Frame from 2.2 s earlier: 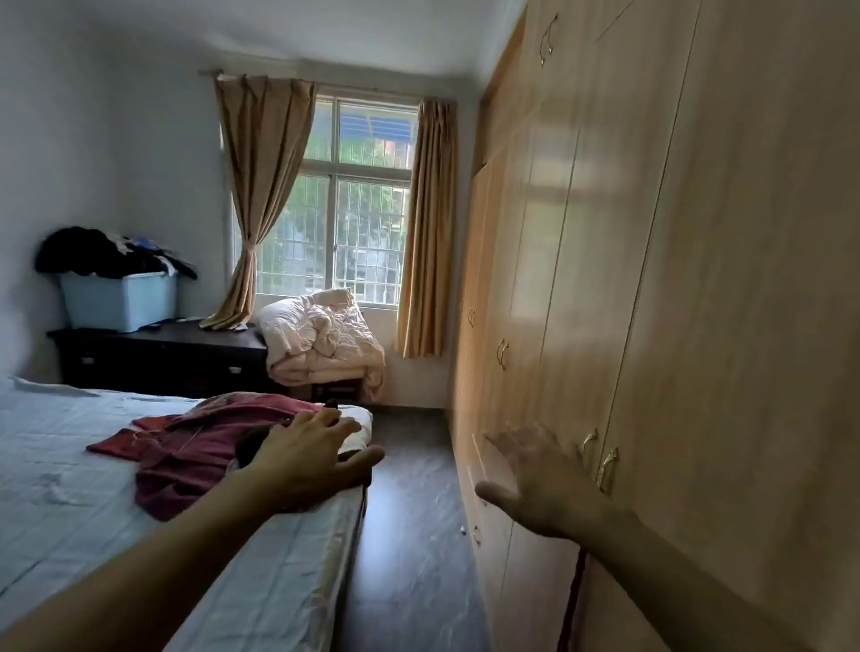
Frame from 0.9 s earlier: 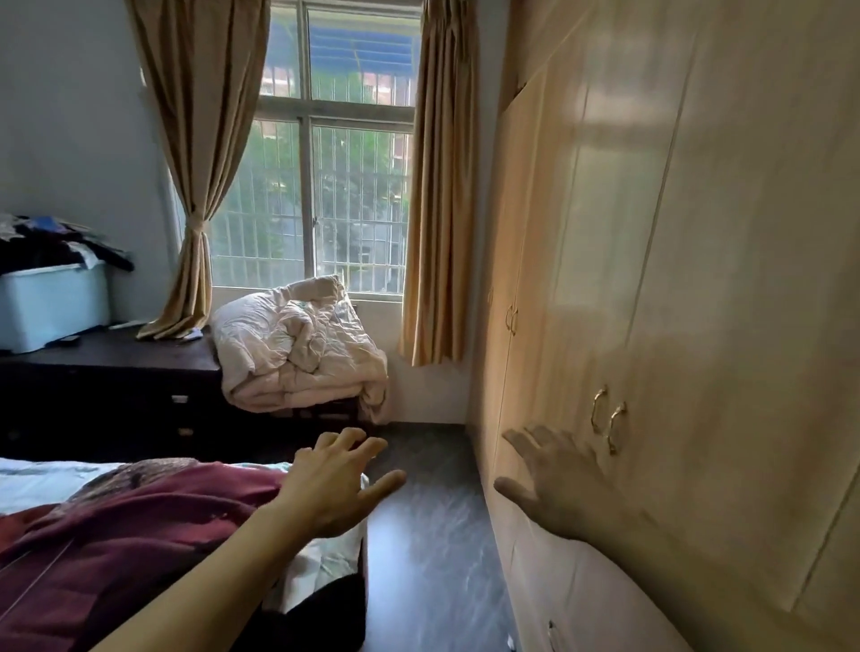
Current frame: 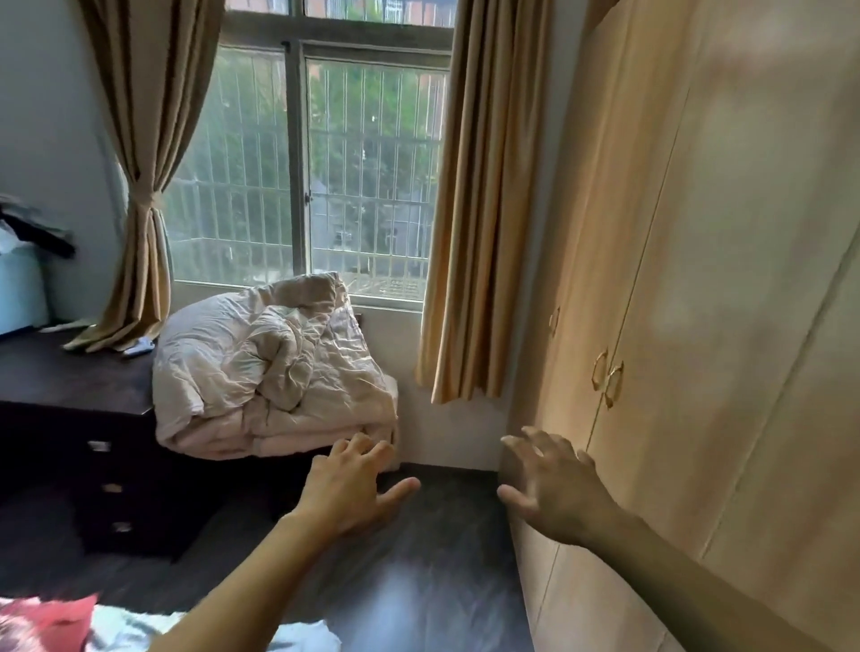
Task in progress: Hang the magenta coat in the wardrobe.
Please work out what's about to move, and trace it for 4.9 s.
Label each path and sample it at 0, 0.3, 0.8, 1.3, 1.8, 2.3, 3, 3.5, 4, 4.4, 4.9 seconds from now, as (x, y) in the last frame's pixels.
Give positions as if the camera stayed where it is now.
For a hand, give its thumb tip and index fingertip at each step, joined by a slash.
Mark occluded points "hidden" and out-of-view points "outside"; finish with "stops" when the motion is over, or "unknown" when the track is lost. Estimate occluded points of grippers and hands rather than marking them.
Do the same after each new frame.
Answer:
left hand: (416, 482)/(392, 450) (404, 404)/(386, 389) (363, 349)/(339, 348) (258, 345)/(232, 346) (116, 370)/(84, 382) outside outside outside outside outside outside
right hand: (494, 485)/(503, 434) (460, 392)/(469, 365) (389, 346)/(384, 331) (286, 326)/(277, 316) (152, 344)/(130, 338) (30, 371)/outside outside outside outside outside outside

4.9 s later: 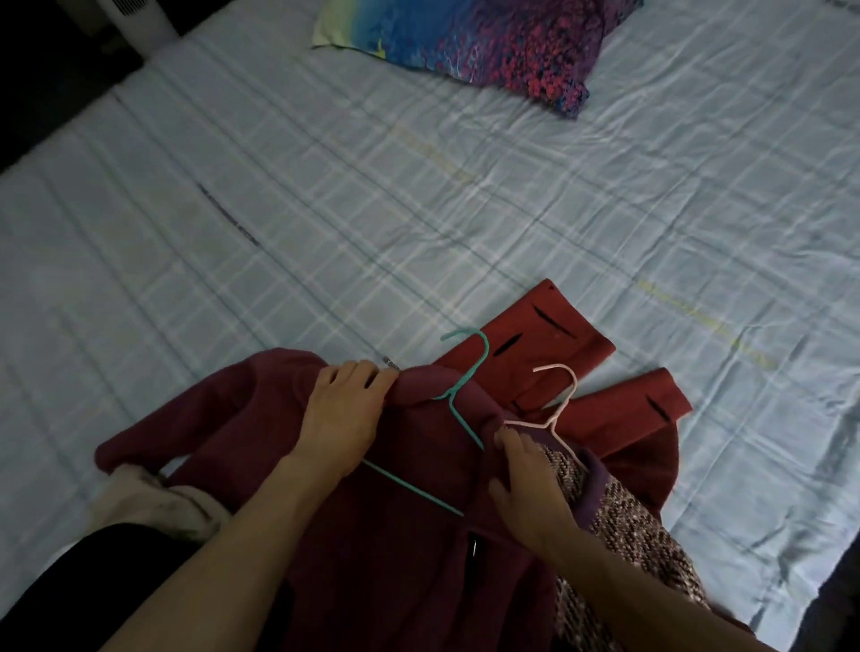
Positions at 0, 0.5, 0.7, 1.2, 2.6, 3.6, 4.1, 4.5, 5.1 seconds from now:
magenta coat on teal hanger: (376, 544) outside hidden hidden hidden hidden hidden hidden hidden
left hand: (375, 401)/(390, 373) (198, 422)/(217, 357) outside unknown
right hand: (496, 487)/(492, 444) (511, 521)/(490, 446) (650, 584)/(649, 463) unknown

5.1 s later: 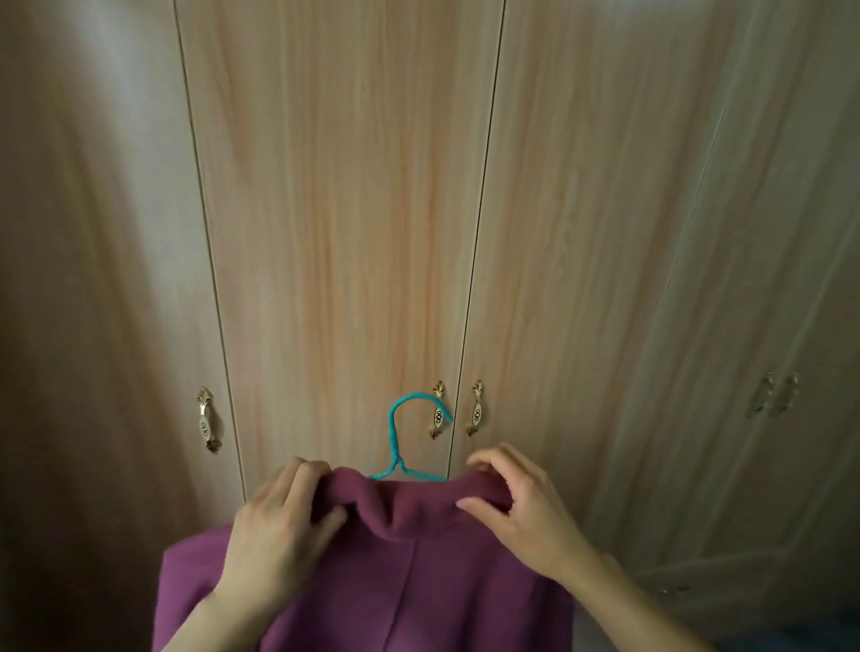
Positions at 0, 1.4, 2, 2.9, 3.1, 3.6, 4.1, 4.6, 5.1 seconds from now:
magenta coat on teal hanger: (396, 585) (407, 574) outside (708, 640) (724, 650) (677, 621) (553, 533) (536, 481) (596, 522)
wooden wardrobe door: (578, 282) (598, 344) (709, 364) (813, 330) (800, 333) stops
wooden wardrobe door: (343, 276) (343, 276) (343, 276) (343, 276) (343, 276) (343, 276) (343, 276) (364, 263) (393, 282)
left hand: (343, 511)/(330, 480) (387, 501)/(378, 477) (492, 544)/(478, 516) (658, 543)/(657, 510) (673, 541)/(660, 504) (624, 515)/(603, 488) (518, 427)/(512, 418) (461, 375)/(475, 338) (495, 402)/(491, 371)
right hand: (456, 502)/(465, 468) (518, 475)/(500, 436) (653, 547)/(657, 519) (827, 556)/outside (821, 573)/(825, 528) (730, 538)/(731, 526) (607, 459)/(612, 444) (587, 428)/(591, 410) (640, 447)/(647, 432)

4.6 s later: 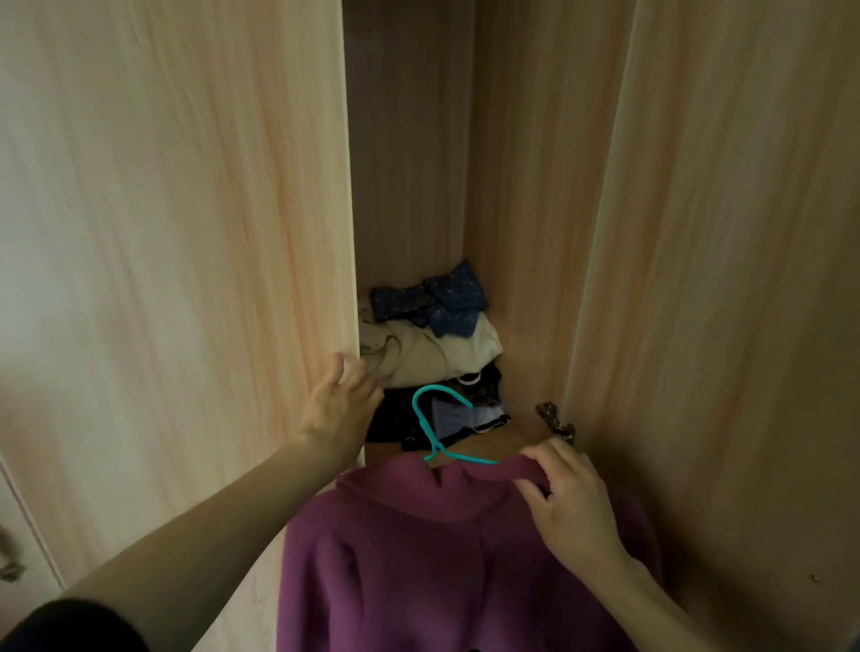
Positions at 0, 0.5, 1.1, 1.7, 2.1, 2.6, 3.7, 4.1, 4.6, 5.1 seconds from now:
magenta coat on teal hanger: (457, 571) (532, 638) outside outside outside outside outside outside outside outside
wooden wardrobe door: (175, 302) (197, 340) (65, 409) hidden hidden hidden hidden hidden hidden hidden
left hand: (361, 426)/(377, 375) (394, 471)/(390, 426) outside/(307, 581) outside unknown
right hand: (518, 484)/(521, 462) (582, 512)/(589, 493) (550, 585)/(556, 565) outside outside outside (495, 580)/(472, 532) outside/(475, 615) outside/(504, 608) outside

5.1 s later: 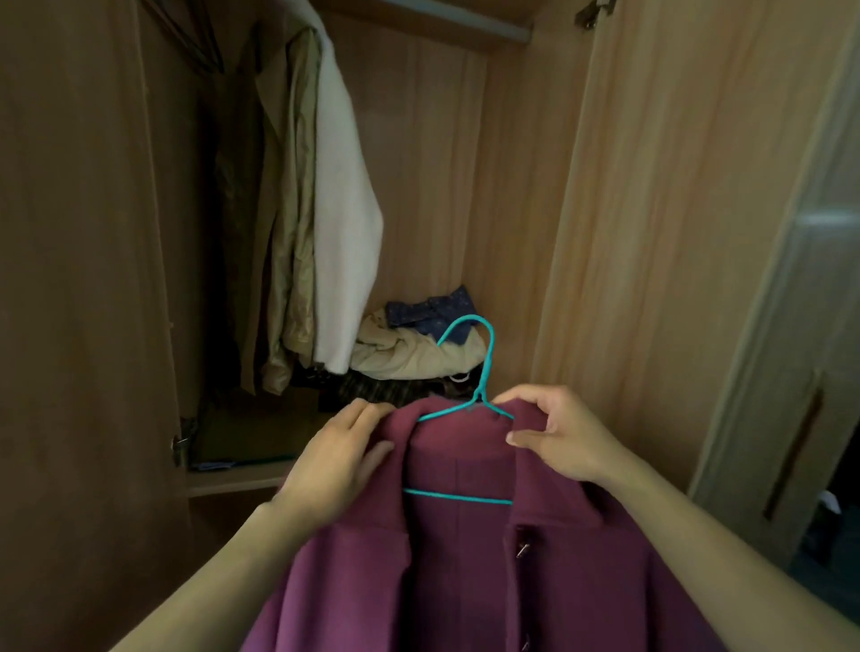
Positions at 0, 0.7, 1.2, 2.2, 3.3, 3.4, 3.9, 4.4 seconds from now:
magenta coat on teal hanger: (470, 551) (445, 416) (461, 315) (495, 178) (492, 143) (496, 149) (517, 173) (485, 187)
left hand: (390, 442)/(394, 411) (386, 329)/(385, 311) (415, 247)/(412, 229) (455, 107)/(455, 94) (459, 78)/(461, 68) (464, 92)/(468, 82) (490, 125)/(487, 115) (465, 134)/(463, 123)
right hand: (508, 438)/(485, 409) (522, 348)/(526, 320) (530, 261)/(534, 242) (539, 103)/(542, 87) (514, 60)/(515, 53) (516, 71)/(515, 62) (509, 120)/(517, 86) (486, 128)/(502, 105)

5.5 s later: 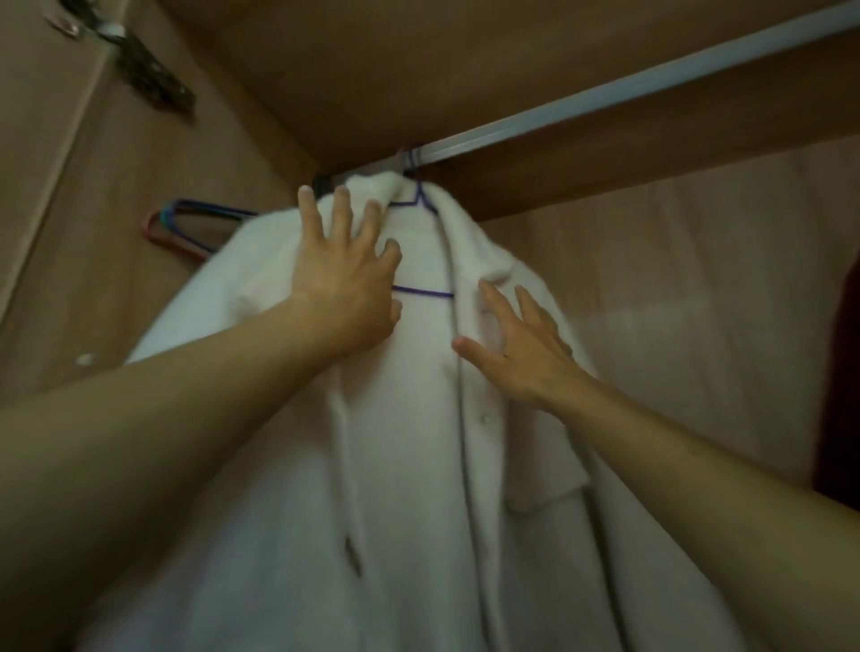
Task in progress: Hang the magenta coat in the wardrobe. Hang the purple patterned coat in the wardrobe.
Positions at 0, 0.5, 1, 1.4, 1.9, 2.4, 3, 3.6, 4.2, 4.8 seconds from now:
white coat on purple hanger: (403, 444) (326, 440) (283, 441) (327, 433) (371, 408) hidden hidden hidden hidden hidden
left hand: (402, 297)/(393, 242) (344, 326)/(336, 282) (323, 337)/(307, 295) (400, 329)/(377, 286) (680, 406)/(634, 368) outside outside unknown
right hand: (454, 339)/(485, 278) (388, 334)/(409, 302) (355, 334)/(367, 311) (416, 319)/(419, 301) (674, 347)/(677, 313) outside unknown

